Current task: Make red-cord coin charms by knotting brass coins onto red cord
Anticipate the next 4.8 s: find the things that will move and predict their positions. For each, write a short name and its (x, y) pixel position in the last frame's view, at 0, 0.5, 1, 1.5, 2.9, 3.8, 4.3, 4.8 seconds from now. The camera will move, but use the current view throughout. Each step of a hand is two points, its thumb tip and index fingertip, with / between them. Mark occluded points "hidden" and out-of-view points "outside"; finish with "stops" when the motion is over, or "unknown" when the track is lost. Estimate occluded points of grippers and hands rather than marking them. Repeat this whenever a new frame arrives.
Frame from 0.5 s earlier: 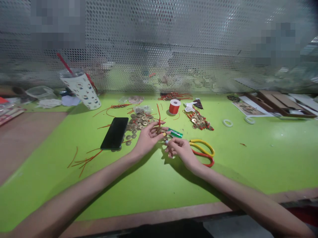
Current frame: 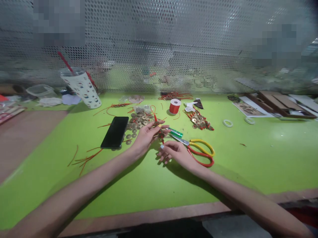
left hand: (162, 127)/(164, 122) (162, 125)/(167, 126) (160, 124)/(166, 122) (162, 125)/(168, 125) (159, 125)/(170, 133) (159, 129)/(165, 132) (161, 147)/(161, 140) (155, 144)/(156, 139)
right hand: (160, 147)/(160, 153) (163, 141)/(162, 153) (161, 145)/(160, 156) (159, 146)/(158, 149) (165, 119)/(163, 121) (168, 115)/(165, 117) (174, 117)/(174, 119) (178, 115)/(180, 119)

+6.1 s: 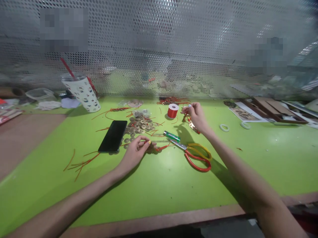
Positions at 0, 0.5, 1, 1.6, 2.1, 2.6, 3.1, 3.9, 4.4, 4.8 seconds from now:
long red-cord brass coin charm: (155, 149) (155, 145) (156, 149) (151, 151) (148, 160) (145, 166) (144, 164) (147, 158) (156, 150) (154, 141)
short red-cord brass coin charm: (190, 122) (171, 131) (168, 132) (164, 135) (162, 137) (164, 136) (187, 133) (191, 124) stops
left hand: (153, 142)/(150, 143) (155, 138)/(156, 136) (159, 141)/(162, 139) (153, 139)/(156, 134) (158, 141)/(157, 149) (160, 144)/(160, 148) (157, 140)/(159, 152) (156, 139)/(159, 143) (158, 139)/(159, 131) (153, 134)/(154, 130)
right hand: (188, 105)/(187, 108) (169, 113)/(166, 115) unknown

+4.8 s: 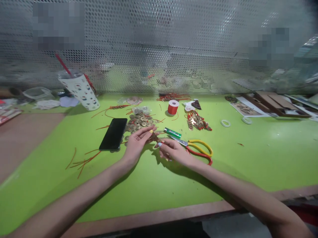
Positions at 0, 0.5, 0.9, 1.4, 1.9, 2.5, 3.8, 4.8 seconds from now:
long red-cord brass coin charm: (155, 138) (160, 138) (159, 137) (162, 139) (164, 142) (163, 137) (159, 135) (157, 134)
left hand: (154, 131)/(154, 127) (157, 140)/(156, 132) (155, 139)/(152, 136) (160, 144)/(160, 140) (165, 148)/(162, 143) (163, 148)/(161, 140) (151, 123)/(163, 128) (157, 131)/(159, 125)
right hand: (157, 144)/(161, 152) (166, 134)/(163, 145) (165, 137)/(164, 140) (165, 139)/(160, 133) (163, 136)/(164, 140) (165, 129)/(168, 131) (159, 121)/(160, 125) (157, 144)/(156, 148)

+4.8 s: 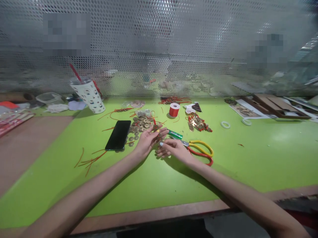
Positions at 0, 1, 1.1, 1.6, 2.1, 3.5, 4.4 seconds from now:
short red-cord brass coin charm: (193, 122) (193, 122) (193, 122) (193, 122) (193, 122) (164, 134) (162, 128)
left hand: (160, 132)/(161, 127) (165, 138)/(166, 128) (165, 138)/(166, 128) (167, 139)/(165, 129) (162, 136)/(163, 129) (161, 131)/(161, 128) (158, 127)/(160, 126)
right hand: (159, 144)/(158, 149) (164, 141)/(163, 146) (164, 141)/(163, 146) (163, 143)/(161, 146) (161, 144)/(160, 150) (163, 139)/(163, 129) (164, 122)/(164, 125)

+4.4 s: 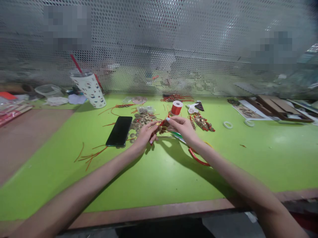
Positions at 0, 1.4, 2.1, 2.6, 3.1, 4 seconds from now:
long red-cord brass coin charm: (155, 133) (150, 132) (149, 133) (159, 134) (164, 135) (168, 135)
short red-cord brass coin charm: (164, 126) (197, 120) (195, 122) (196, 124) (196, 124) hidden
left hand: (160, 124)/(161, 123) (152, 124)/(154, 124) (152, 124)/(155, 124) (160, 131)/(162, 123) (162, 132)/(166, 130) (165, 140)/(167, 137)
right hand: (166, 119)/(166, 122) (195, 112)/(194, 113) (193, 115)/(194, 115) (165, 126)/(162, 131) (168, 128)/(169, 128) (182, 115)/(183, 116)

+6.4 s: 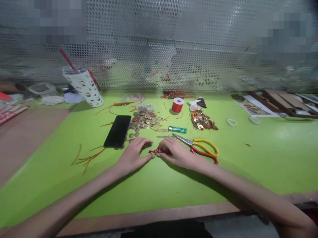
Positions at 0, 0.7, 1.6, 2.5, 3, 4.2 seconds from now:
long red-cord brass coin charm: (156, 152) (156, 152) (158, 147) (159, 134) (162, 133) (165, 135)
left hand: (154, 154)/(152, 148) (157, 153)/(156, 152) (157, 149)/(156, 145) (162, 131)/(158, 131) (161, 133)/(158, 130) (163, 139)/(163, 136)
right hand: (159, 153)/(161, 152) (161, 155)/(165, 154) (161, 150)/(162, 153) (162, 138)/(163, 138) (165, 137)/(164, 137) (169, 134)/(164, 134)

